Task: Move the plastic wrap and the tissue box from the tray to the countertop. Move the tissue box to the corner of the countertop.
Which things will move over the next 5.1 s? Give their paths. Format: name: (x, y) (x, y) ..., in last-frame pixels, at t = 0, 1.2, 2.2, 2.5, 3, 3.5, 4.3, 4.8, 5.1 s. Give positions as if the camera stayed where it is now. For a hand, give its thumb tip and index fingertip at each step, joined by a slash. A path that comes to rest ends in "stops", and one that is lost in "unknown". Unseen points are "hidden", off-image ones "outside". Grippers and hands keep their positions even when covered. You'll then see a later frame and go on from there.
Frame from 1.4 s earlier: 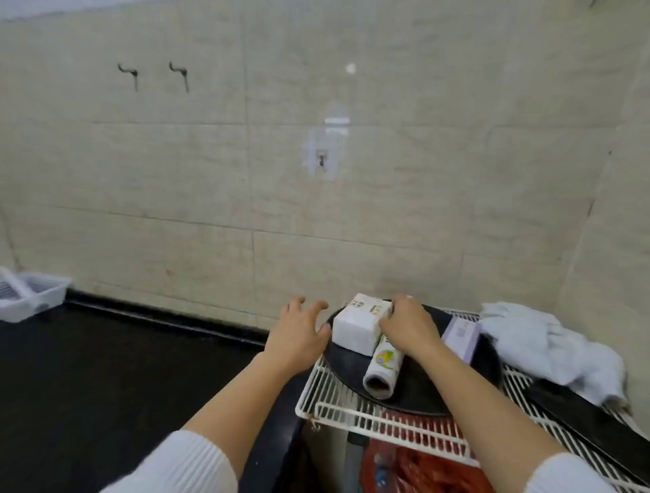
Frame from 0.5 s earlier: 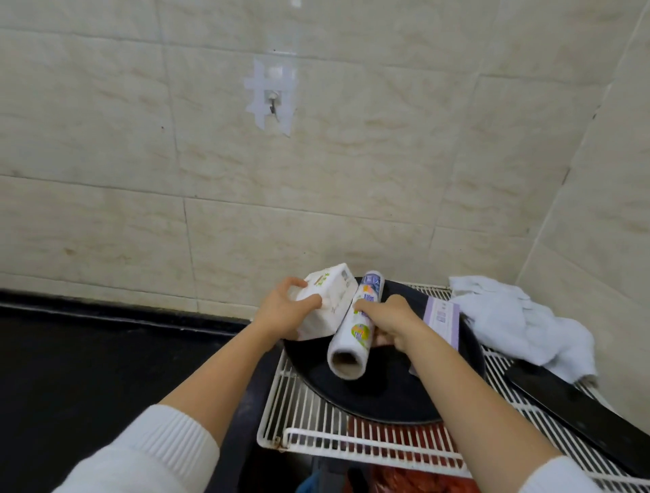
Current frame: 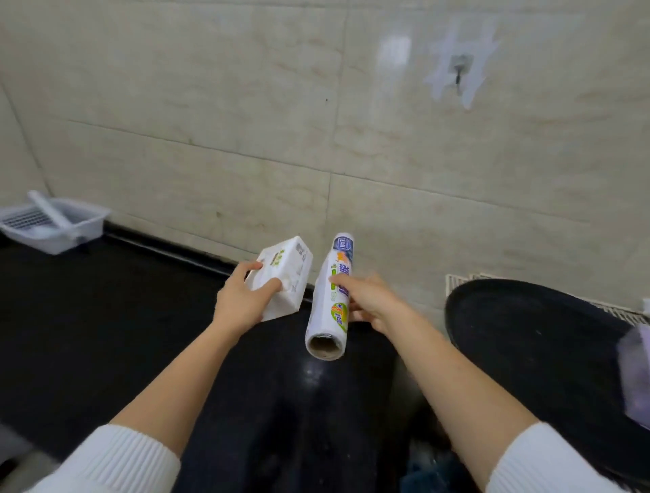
full white tissue pack: (282, 274) (160, 365) (160, 365) (160, 365) (160, 365) (160, 365) (168, 357) (93, 329) outside
thick plastic wrap roll: (334, 295) (214, 374) (214, 374) (214, 374) (214, 374) (214, 374) (211, 390) (152, 350) (44, 327)
printed plastic wrap packaging sleeve: (334, 295) (214, 374) (214, 374) (214, 374) (214, 374) (214, 374) (211, 390) (152, 350) (44, 327)
purple cardboard box: (636, 374) hidden (647, 377) (588, 337) (339, 301) (262, 391) (263, 396) stops
left hand: (279, 279)/(265, 263) (197, 342)/(196, 327) (528, 366)/(509, 339) (523, 359)/(508, 330) (264, 318)/(265, 305) (121, 431)/(128, 409) (173, 388)/(162, 350) (96, 349)/(84, 315) outside
right hand: (330, 280)/(335, 285) (235, 355)/(268, 348) (623, 373)/outside (584, 332)/(628, 318) (323, 307)/(351, 287) (230, 416)/(264, 387) (198, 386)/(231, 380) (143, 345)/(168, 343) (36, 323)/(66, 320)

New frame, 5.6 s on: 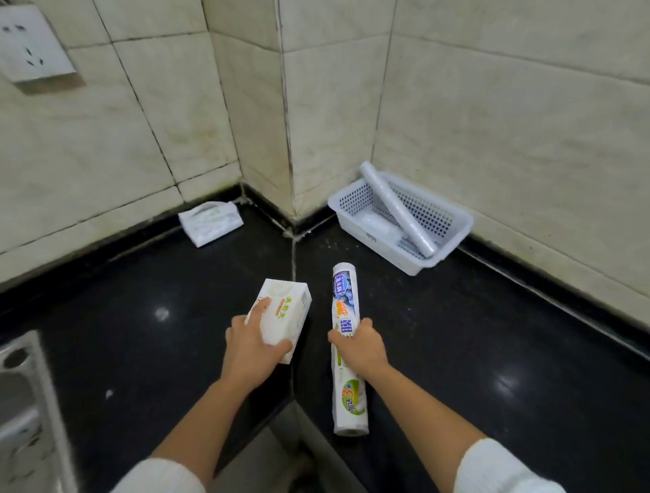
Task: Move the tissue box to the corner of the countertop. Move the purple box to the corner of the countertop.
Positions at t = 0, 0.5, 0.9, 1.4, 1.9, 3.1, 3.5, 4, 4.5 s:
full white tissue pack: (281, 315) (254, 240) (242, 230) (236, 234) stops
thick plastic wrap roll: (347, 346) (319, 280) stops
printed plastic wrap packaging sleeve: (347, 346) (319, 280) stops
purple cardboard box: outside outside outside outside outside outside outside (514, 491) (379, 321)
left hand: (287, 339)/(264, 294) (249, 260)/(244, 224) (236, 251)/(232, 220) (344, 314)/(348, 293) outside outside outside outside/(399, 450) (336, 319)/(334, 314)
right hand: (329, 332)/(352, 329) (304, 272)/(327, 272) (302, 275)/(327, 273) (377, 337)/(405, 331) outside outside outside outside/(546, 476) (375, 318)/(390, 313)

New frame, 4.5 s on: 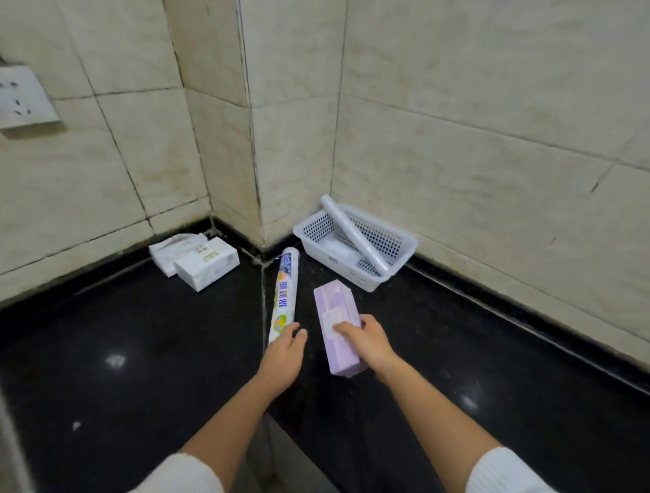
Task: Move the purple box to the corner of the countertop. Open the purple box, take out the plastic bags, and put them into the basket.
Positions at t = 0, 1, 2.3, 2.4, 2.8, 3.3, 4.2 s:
purple cardboard box: (340, 327) (283, 226) (290, 221) (289, 223) (286, 228) (290, 236) (302, 224)
folded bundle of clear plastic bags: hidden hidden hidden hidden (316, 249) (322, 253) (346, 239)
left hand: (303, 328)/(301, 325) (286, 271)/(280, 241) (287, 271)/(281, 241) (287, 276)/(281, 244) (281, 280)/(279, 249) (286, 280)/(285, 248) (285, 260)/(289, 232)
right hand: (336, 323)/(350, 320) (315, 225)/(323, 222) (325, 245)/(321, 240) (324, 246)/(322, 232) (307, 256)/(317, 236) (308, 265)/(316, 265) (354, 249)/(355, 245)

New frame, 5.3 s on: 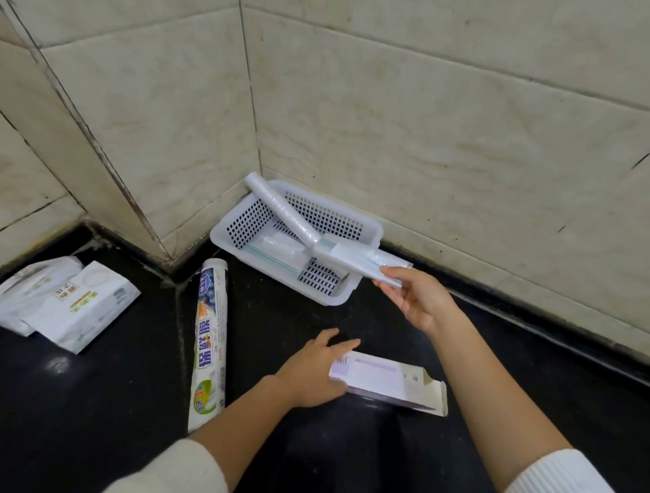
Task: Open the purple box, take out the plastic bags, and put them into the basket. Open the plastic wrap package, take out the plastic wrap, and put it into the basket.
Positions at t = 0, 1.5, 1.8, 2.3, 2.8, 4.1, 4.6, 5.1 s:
thick plastic wrap roll: (209, 344) (209, 344) (213, 344) (237, 338) (243, 337) (288, 217) (285, 229) (282, 223)
printed plastic wrap packaging sleeve: (209, 344) (209, 344) (212, 344) (233, 340) (229, 350) (234, 307) stops
purple cardboard box: (386, 381) (323, 399) stops
folded bundle of clear plastic bags: (363, 260) (291, 265) stops
left hand: (345, 379)/(356, 338) (174, 310)/(177, 299) (179, 387)/(194, 373) (227, 392)/(220, 376) (225, 392)/(225, 369) (263, 253)/(236, 228) (268, 260)/(240, 233) (231, 249)/(210, 222)
right hand: (381, 269)/(379, 266) (256, 291)/(259, 281) (211, 355)/(210, 335) (233, 352)/(243, 369) (239, 341)/(250, 351) (288, 242)/(303, 231) (294, 250)/(308, 238) (262, 235)/(276, 213)

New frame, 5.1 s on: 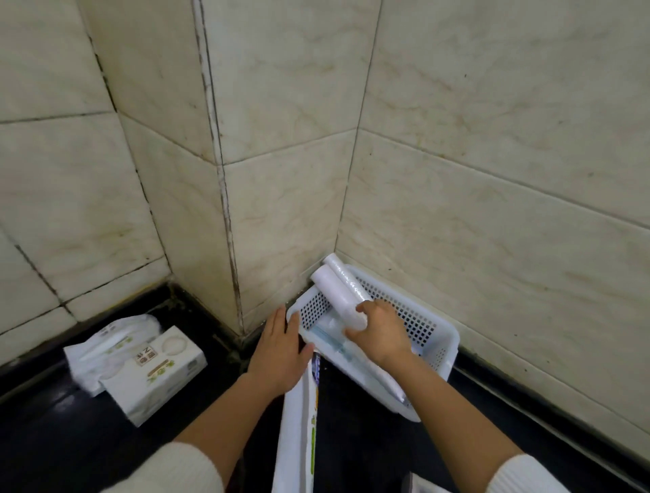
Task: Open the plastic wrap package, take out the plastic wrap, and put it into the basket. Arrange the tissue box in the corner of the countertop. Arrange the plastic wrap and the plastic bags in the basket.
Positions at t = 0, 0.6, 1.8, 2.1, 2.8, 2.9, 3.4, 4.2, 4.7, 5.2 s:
full white tissue pack: (154, 373) (154, 373) (152, 329) stops
crumpled, opened tissue pack: (107, 349) (107, 349) (140, 298) stops
thick plastic wrap roll: (350, 309) (375, 328) (375, 328) (375, 328) (351, 312) (347, 311) (378, 268) (367, 288) (378, 298) (378, 298)
folded bundle of clear plastic bags: (355, 361) (355, 361) (355, 361) (355, 361) (355, 361) (355, 361) (355, 361) (355, 361) (360, 360) (384, 332)
flat bundle of blue-striped plastic bags: hidden hidden hidden hidden hidden hidden hidden hidden (352, 328) (355, 352)
thin clear plastic wrap roll: (351, 284) (351, 284) (351, 284) (351, 284) (351, 284) (351, 284) (373, 310) (366, 314) stops
left hand: (311, 337)/(293, 304) (90, 398)/(78, 374) (107, 324)/(105, 303) (142, 341)/(135, 314) (338, 338)/(330, 313) (337, 339)/(329, 314) (366, 314)/(367, 283) (355, 322)/(360, 296) (335, 335)/(343, 309) (339, 348)/(353, 321)
right hand: (344, 327)/(357, 305) (172, 401)/(184, 354) (145, 337)/(165, 326) (189, 346)/(201, 336) (358, 331)/(370, 315) (354, 331)/(369, 315) (384, 295)/(396, 282) (382, 304)/(385, 293) (366, 377)/(373, 357) (390, 345)/(390, 347)

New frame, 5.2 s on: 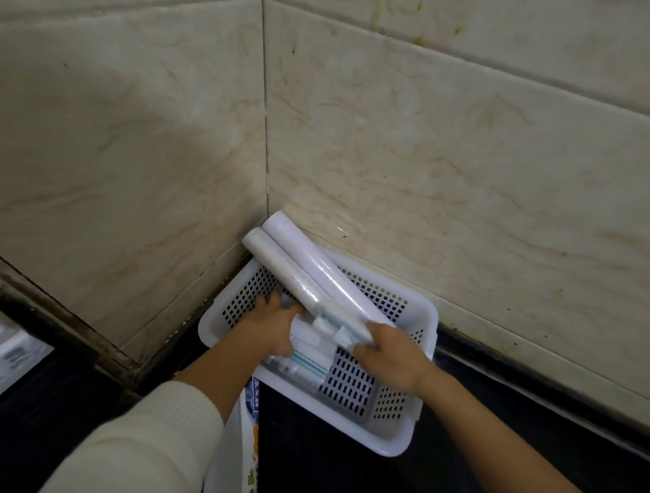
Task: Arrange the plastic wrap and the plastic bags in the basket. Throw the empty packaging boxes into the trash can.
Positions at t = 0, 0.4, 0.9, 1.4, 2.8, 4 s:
printed plastic wrap packaging sleeve: (237, 447) (237, 447) (237, 447) (237, 447) outside hidden
folded bundle of clear plastic bags: (343, 327) (357, 303) (277, 332) (275, 344) hidden hidden
flat bundle of blue-striped plastic bags: (308, 353) (345, 381) (339, 394) hidden hidden hidden
left hand: (287, 348)/(305, 306) (314, 370)/(333, 356) (246, 334)/(244, 295) (246, 327)/(246, 294) outside unknown
right hand: (352, 343)/(353, 344) (362, 322)/(371, 335) (286, 351)/(286, 331) (272, 350)/(279, 308) outside unknown

